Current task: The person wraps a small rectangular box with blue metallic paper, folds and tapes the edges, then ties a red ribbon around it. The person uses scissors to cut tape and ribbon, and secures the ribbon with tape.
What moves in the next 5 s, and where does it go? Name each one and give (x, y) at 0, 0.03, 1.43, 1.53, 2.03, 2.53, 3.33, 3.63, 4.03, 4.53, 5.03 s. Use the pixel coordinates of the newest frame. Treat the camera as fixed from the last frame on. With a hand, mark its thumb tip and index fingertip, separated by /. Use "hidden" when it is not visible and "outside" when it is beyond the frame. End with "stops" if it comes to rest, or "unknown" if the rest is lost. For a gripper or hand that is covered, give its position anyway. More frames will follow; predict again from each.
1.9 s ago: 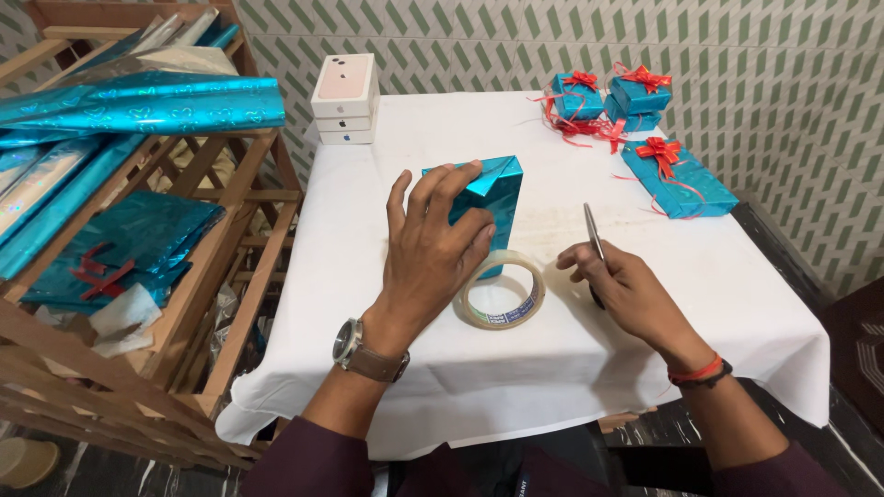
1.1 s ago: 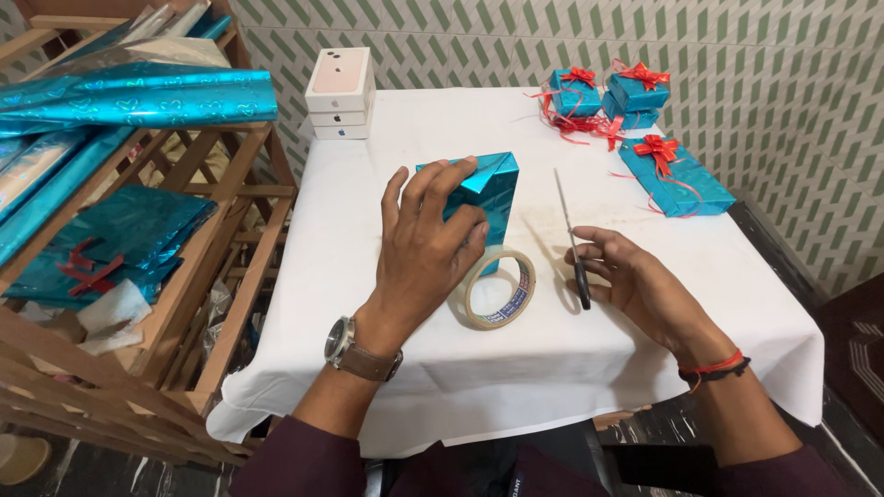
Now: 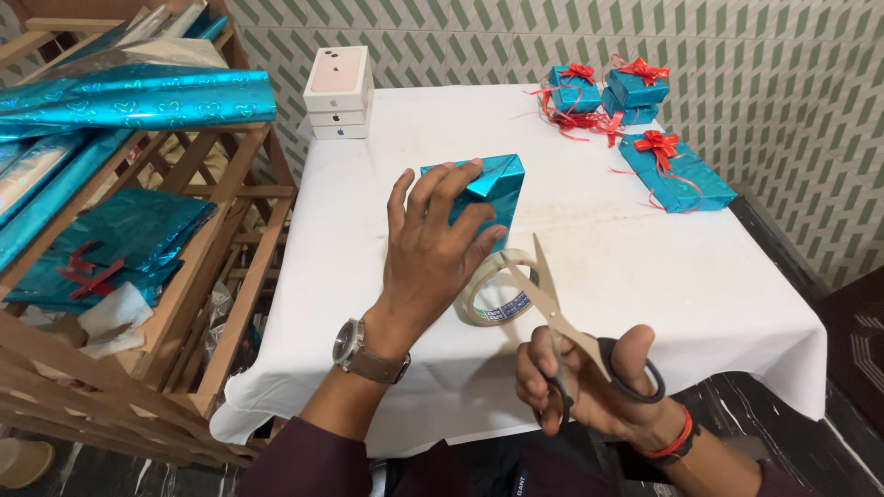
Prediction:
roll of clear tape: (497, 287) (497, 287) (506, 285) (507, 285) (507, 284) (528, 266) (528, 266) (512, 277) (503, 279) (504, 282) (625, 222)
black-handled scissors: (558, 322) (554, 323) (509, 309) (509, 309) (511, 310) (529, 312) (529, 308) (516, 318) (563, 314) (588, 277) (705, 202)
left hand: (502, 235)/(486, 222) (503, 235)/(487, 222) (507, 235)/(488, 223) (508, 237)/(488, 225) (508, 236)/(487, 229) (500, 227)/(481, 227) (515, 264)/(488, 239) (501, 246)/(476, 250) (495, 250)/(472, 250) (501, 257)/(473, 247) (529, 273)/(474, 247)
right hand: (650, 327)/(550, 370) (646, 329)/(546, 371) (558, 315)/(482, 332) (556, 315)/(480, 331) (551, 323)/(486, 337) (544, 313)/(504, 325) (562, 327)/(505, 331) (543, 335)/(494, 338) (663, 394)/(529, 351) (540, 291)/(554, 275) (664, 211)/(669, 209)

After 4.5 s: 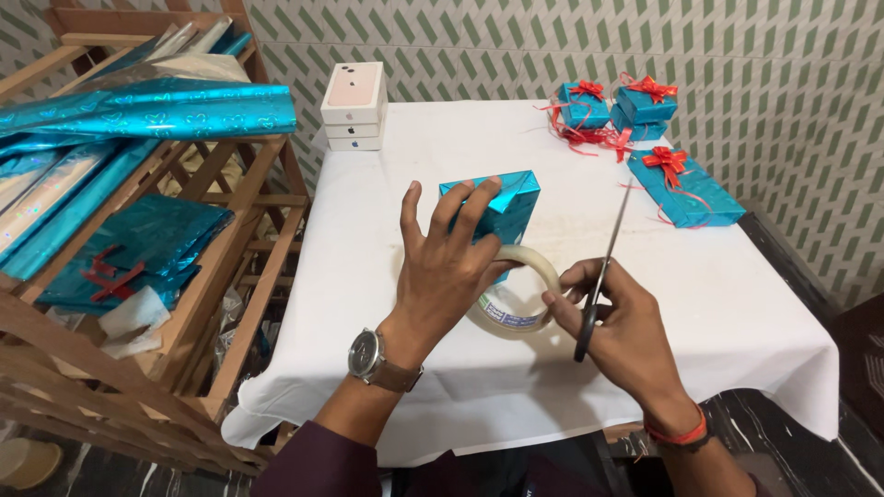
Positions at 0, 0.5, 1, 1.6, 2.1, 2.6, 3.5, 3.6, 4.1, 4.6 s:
box wrapped in blue metallic paper: (499, 222) (496, 223) (493, 222) (494, 223) (493, 220) (492, 219) (483, 232) (483, 233) (483, 224) (485, 219)
roll of clear tape: (515, 290) (634, 234) (635, 248) (619, 248) stops
black-handled scissors: (598, 286) (713, 215) (682, 254) (639, 264) stops
left hand: (510, 267)/(484, 257) (539, 282)/(484, 256) (535, 276)/(486, 252) (526, 258)/(488, 248) (524, 254)/(489, 248) (528, 267)/(479, 250) (481, 219)/(473, 190) (480, 219)/(471, 188) (500, 227)/(483, 208) (507, 243)/(488, 240)
right hand: (549, 300)/(563, 286) (673, 224)/(678, 222) (657, 270)/(665, 210) (577, 284)/(588, 232) (528, 266)/(538, 251) (599, 233)/(596, 235) (510, 198)/(511, 185) (511, 199)/(513, 183) (553, 198)/(542, 197) (650, 166)/(620, 182)

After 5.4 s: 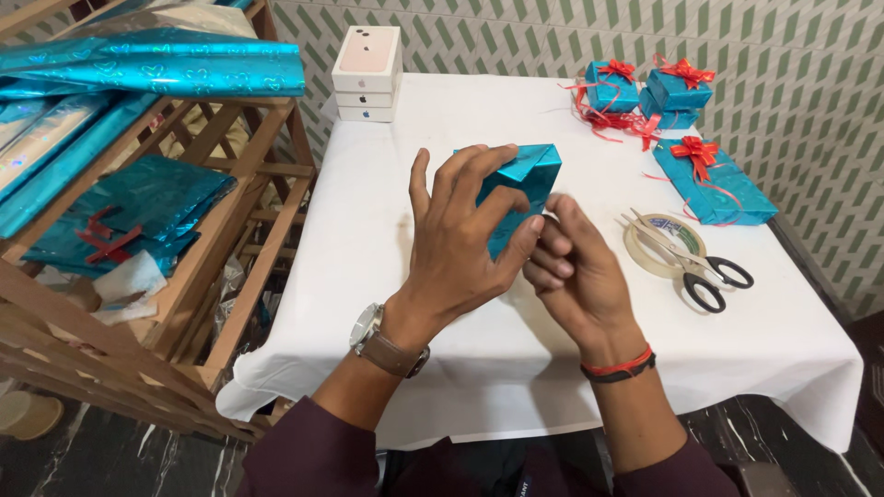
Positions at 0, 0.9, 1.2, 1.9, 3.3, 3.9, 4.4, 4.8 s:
left hand: (535, 224)/(519, 214) (525, 215)/(517, 219) (524, 217)/(516, 216) (542, 226)/(511, 217) (505, 199)/(509, 156) (500, 206)/(508, 156) (522, 205)/(517, 158) (534, 188)/(520, 161)
right hand: (574, 201)/(552, 210) (534, 232)/(528, 238) (541, 239)/(534, 245) (579, 220)/(568, 227) (534, 190)/(538, 174) (521, 208)/(518, 190) (537, 221)/(566, 182) (519, 253)/(523, 217)

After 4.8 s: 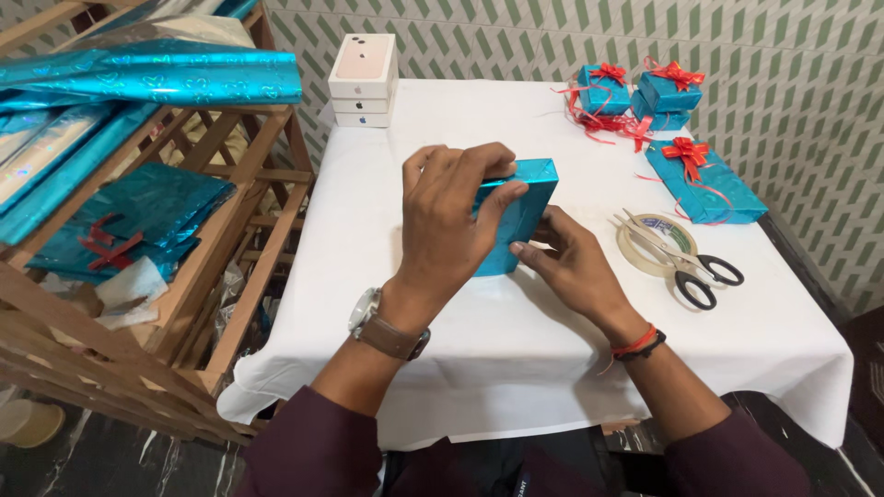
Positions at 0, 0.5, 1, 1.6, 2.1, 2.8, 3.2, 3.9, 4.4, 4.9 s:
box wrapped in blue metallic paper: (510, 217) (528, 217) (491, 235) (491, 235) (491, 235) (543, 209) (525, 237) (525, 251) stops
left hand: (522, 185)/(507, 159) (442, 240)/(460, 215) (552, 291)/(550, 260) (644, 245)/(623, 257) (558, 253)/(552, 182) (513, 264)/(493, 163) (501, 277)/(509, 198) (482, 258)/(516, 222) stops
right hand: (514, 250)/(518, 214) (546, 249)/(547, 224) (510, 302)/(499, 279) (511, 329)/(511, 296) (509, 354)/(517, 318) (581, 301)/(589, 275) (586, 304)/(633, 264) (586, 304)/(606, 286) (611, 290)/(604, 285) (632, 266)/(608, 280)

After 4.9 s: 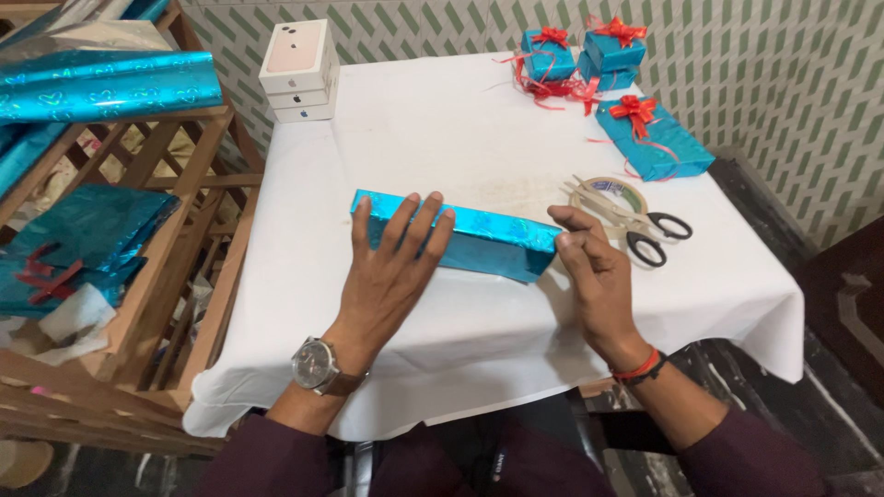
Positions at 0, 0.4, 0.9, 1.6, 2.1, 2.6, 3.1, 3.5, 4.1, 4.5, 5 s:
box wrapped in blue metallic paper: (456, 237) (448, 238) (438, 247) (458, 259) (471, 198) (475, 225) (493, 227) (494, 232) (487, 226) stops
left hand: (423, 247)/(448, 211) (423, 264)/(438, 207) (496, 252)/(501, 188) (517, 271)/(529, 237) (478, 201)/(452, 166) (457, 210)/(413, 174) (563, 188)/(516, 161) (526, 164)/(507, 176) (527, 215)/(526, 150) (505, 193)/(492, 182) (499, 199)/(479, 149)
right hand: (566, 239)/(547, 254) (570, 244)/(540, 251) (553, 243)/(528, 252) (546, 258)/(539, 266) (620, 241)/(597, 219) (513, 234)/(535, 197) (515, 227)/(532, 194) (509, 231)/(534, 182) (515, 230)/(523, 174) (514, 229)/(516, 172) (515, 235)/(510, 176)

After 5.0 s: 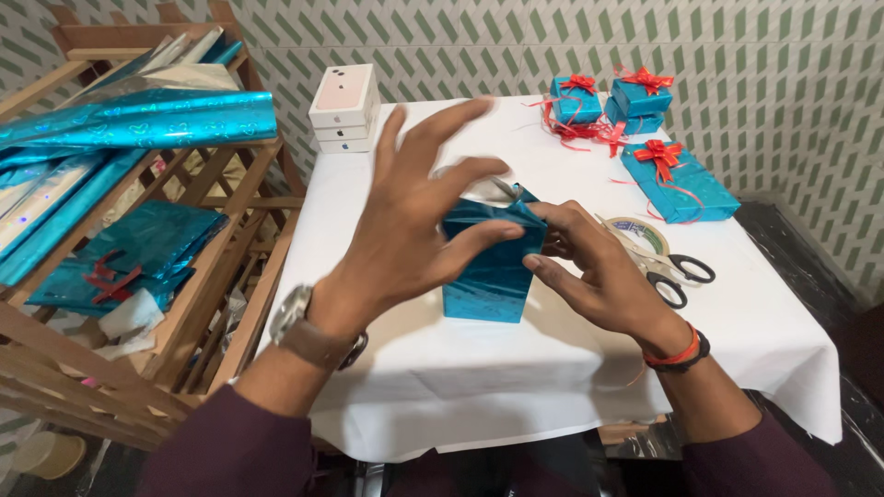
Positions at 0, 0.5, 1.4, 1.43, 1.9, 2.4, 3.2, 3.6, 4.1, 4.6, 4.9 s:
left hand: (510, 232)/(492, 185) (456, 248)/(434, 213) (472, 248)/(476, 217) (472, 247)/(476, 217) (470, 230)/(476, 223) (464, 216)/(475, 215) (465, 219)/(473, 223) (469, 218)/(476, 224) (464, 211)/(476, 203) (461, 209)/(462, 183) (457, 208)/(446, 173)
right hand: (530, 266)/(525, 210) (539, 258)/(531, 206) (530, 238)/(528, 211) (531, 236)/(529, 211) (536, 212)/(523, 214) (538, 209)/(520, 215) (569, 249)/(544, 204) (536, 226)/(527, 210) (534, 208)/(524, 218) (532, 206)/(527, 218) (525, 210)/(535, 177)

